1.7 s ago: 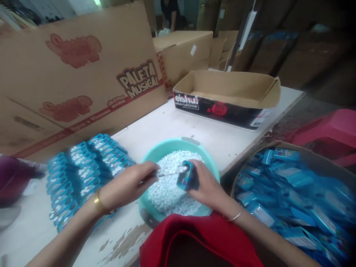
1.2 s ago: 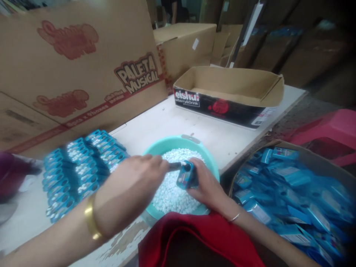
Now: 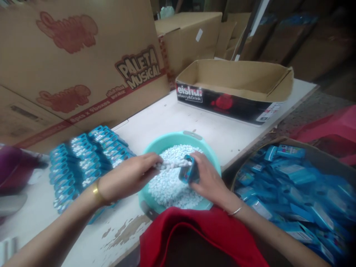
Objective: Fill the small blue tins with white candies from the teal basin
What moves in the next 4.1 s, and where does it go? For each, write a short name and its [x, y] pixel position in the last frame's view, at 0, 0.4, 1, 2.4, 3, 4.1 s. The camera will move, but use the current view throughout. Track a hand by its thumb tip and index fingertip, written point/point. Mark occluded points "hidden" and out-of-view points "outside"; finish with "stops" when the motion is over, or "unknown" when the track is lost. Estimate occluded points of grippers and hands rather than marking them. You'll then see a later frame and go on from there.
narrow metal scoop: [167, 165] [171, 153] hidden [168, 183] [165, 178] [176, 160]
small blue tin: [189, 170] [191, 168] [202, 159] [196, 163] [200, 160] [196, 163]
left hand: [156, 170]/[160, 168] [154, 159]/[160, 159] [182, 183]/[185, 181] [164, 184]/[167, 186] [159, 182]/[163, 179] [171, 162]/[174, 163]
right hand: [194, 177]/[189, 155] [194, 176]/[192, 154] [191, 169]/[207, 146] [189, 171]/[199, 149] [192, 169]/[204, 147] [191, 172]/[200, 149]

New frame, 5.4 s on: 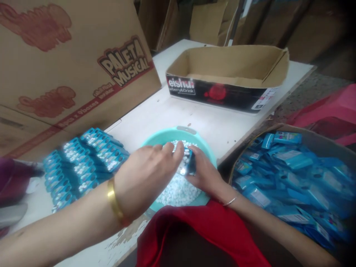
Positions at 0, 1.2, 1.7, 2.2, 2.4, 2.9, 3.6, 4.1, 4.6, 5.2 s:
narrow metal scoop: hidden hidden hidden hidden [177, 179] [153, 167] [151, 150] [156, 155] [161, 161] [149, 172]
small blue tin: hidden hidden hidden hidden [274, 159] [184, 160] [183, 158] [189, 149] [182, 157] [186, 154]
right hand: [188, 171]/[187, 148] [195, 171]/[194, 162] [238, 152]/[241, 149] unknown

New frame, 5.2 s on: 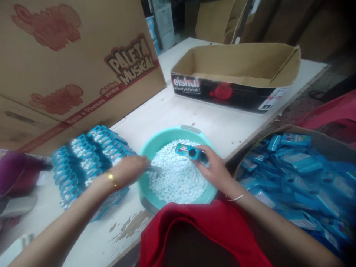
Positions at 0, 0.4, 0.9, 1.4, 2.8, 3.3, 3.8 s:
narrow metal scoop: [152, 169] [158, 164] [166, 157] [169, 148] hidden hidden [162, 173]
left hand: [146, 169]/[149, 173] [181, 183]/[185, 179] [157, 165]/[163, 162] [151, 155]/[158, 158] unknown

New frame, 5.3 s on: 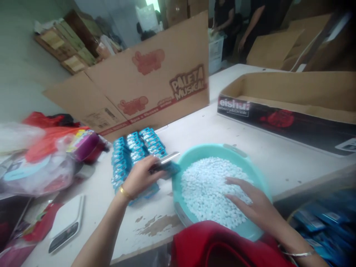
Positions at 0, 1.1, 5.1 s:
narrow metal scoop: [166, 159] [182, 166] [211, 177]
left hand: [166, 171]/[161, 169] [181, 178]/[179, 172] [208, 179]/[206, 176]
right hand: [229, 195]/[225, 181] [227, 196]/[224, 186] [294, 231]/[296, 223]

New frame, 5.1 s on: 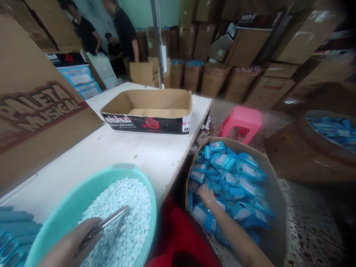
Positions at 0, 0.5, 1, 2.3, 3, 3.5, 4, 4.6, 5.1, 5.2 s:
narrow metal scoop: [107, 222] [100, 213] [120, 241] [103, 209] [70, 243] [81, 219] [87, 231] [92, 244] [78, 233] [81, 227]
small blue tin: hidden [202, 204] hidden [117, 200] [114, 205] [109, 215] [112, 205] [121, 196] [102, 222] [104, 220]
left hand: [100, 231]/[102, 226] [87, 227]/[96, 221] [114, 257]/[120, 245] [81, 226]/[95, 221] [43, 266]/[64, 255] [38, 260]/[59, 255] unknown
right hand: [197, 198]/[197, 191] [204, 192]/[201, 189] unknown

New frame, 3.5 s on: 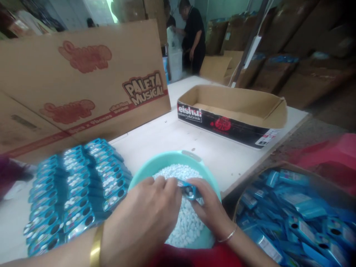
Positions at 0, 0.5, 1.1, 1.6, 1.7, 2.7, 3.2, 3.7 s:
narrow metal scoop: [182, 185] [177, 195] [172, 204] [179, 194] [181, 191] [172, 202] [183, 191] [168, 177]
small blue tin: [188, 191] [193, 184] [200, 181] [183, 193] [185, 192] [195, 179] [186, 190] [191, 185]
right hand: [197, 197]/[189, 184] [194, 192]/[198, 179] [198, 188]/[203, 177] [195, 200]/[184, 187] [195, 199]/[186, 186] [196, 188]/[199, 176] [195, 197]/[185, 185] [194, 192]/[193, 180]

